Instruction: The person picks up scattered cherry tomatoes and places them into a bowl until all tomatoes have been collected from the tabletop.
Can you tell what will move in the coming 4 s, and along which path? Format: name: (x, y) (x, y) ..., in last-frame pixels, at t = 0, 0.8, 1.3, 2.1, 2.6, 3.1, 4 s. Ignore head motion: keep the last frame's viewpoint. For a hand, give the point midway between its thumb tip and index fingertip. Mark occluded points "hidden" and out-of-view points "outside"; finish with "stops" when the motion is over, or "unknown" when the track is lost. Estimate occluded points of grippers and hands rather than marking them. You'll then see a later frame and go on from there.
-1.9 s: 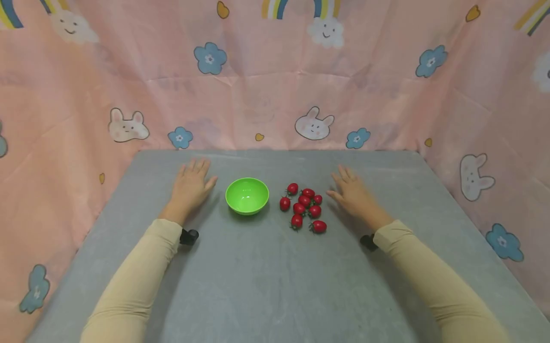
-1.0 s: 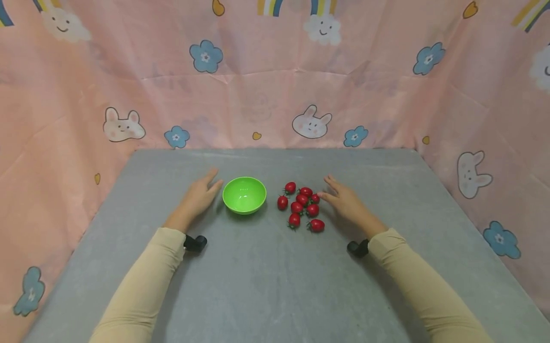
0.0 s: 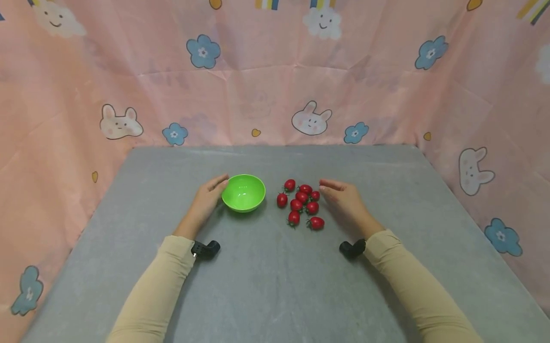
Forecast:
right hand: (328, 184) (327, 186) (324, 188) (322, 191) (320, 193) (320, 194) (320, 188)

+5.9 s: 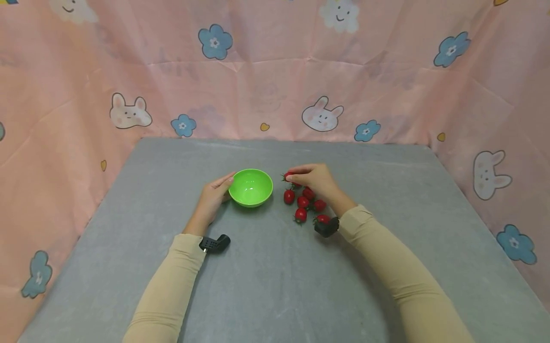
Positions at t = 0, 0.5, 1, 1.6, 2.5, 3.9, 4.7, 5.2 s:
small red cherry tomato: (289, 176) (282, 175) (272, 173) (263, 174) (254, 176) (246, 188) (242, 193) (242, 192)
right hand: (295, 174) (287, 173) (278, 172) (269, 172) (260, 175) (251, 187) (246, 192) (247, 193)

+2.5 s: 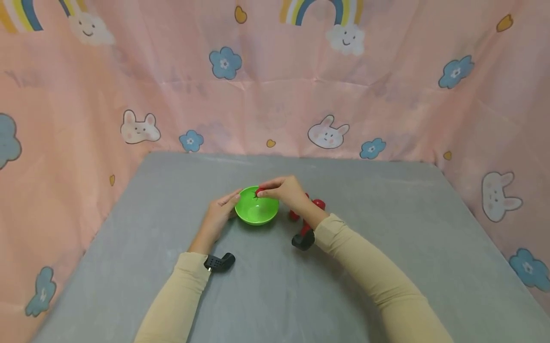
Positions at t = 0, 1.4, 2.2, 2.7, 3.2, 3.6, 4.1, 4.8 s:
small red cherry tomato: (260, 191) (252, 203) (248, 207) (248, 207) (248, 207) (251, 207) (256, 206) (256, 206)
right hand: (266, 190) (257, 203) (252, 207) (253, 207) (253, 207) (253, 205) (255, 199) (269, 191)

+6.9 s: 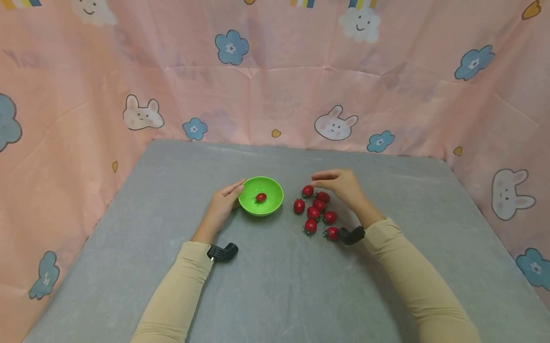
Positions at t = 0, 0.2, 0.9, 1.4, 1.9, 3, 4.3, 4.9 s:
red cherry tomato: (322, 197) (322, 197) (322, 197) (322, 197) (322, 197) (321, 197) (320, 187) (314, 183)
right hand: (319, 180) (322, 180) (330, 183) (333, 187) (332, 189) (330, 193) (328, 183) (322, 179)

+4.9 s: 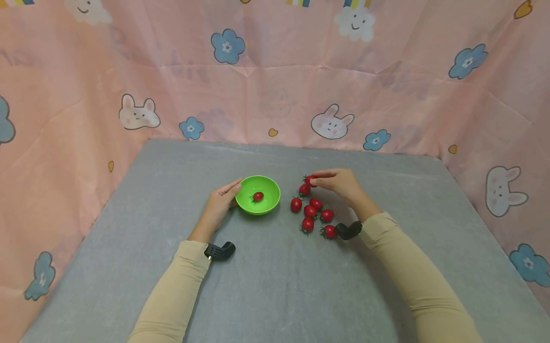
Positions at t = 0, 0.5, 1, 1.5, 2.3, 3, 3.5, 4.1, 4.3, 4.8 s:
red cherry tomato: (310, 181) (304, 178) (297, 177) (289, 177) (277, 179) (268, 178) (263, 179) (257, 182) (256, 183) (254, 186)
right hand: (319, 178) (313, 175) (305, 174) (296, 174) (284, 175) (274, 176) (269, 176) (264, 179) (262, 181) (260, 184)

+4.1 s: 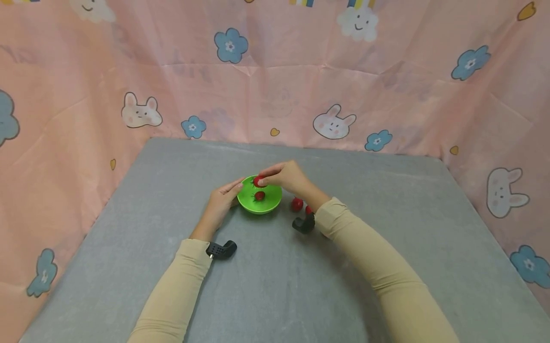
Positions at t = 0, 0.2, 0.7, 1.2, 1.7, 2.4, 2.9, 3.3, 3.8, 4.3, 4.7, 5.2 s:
red cherry tomato: (260, 181) (258, 183) (256, 186) (255, 189) (254, 190) (253, 190) (257, 197) stops
right hand: (266, 179) (265, 181) (262, 184) (260, 187) (259, 188) (258, 188) (275, 173) (293, 166) (308, 167) (315, 171) (316, 175) (315, 180)

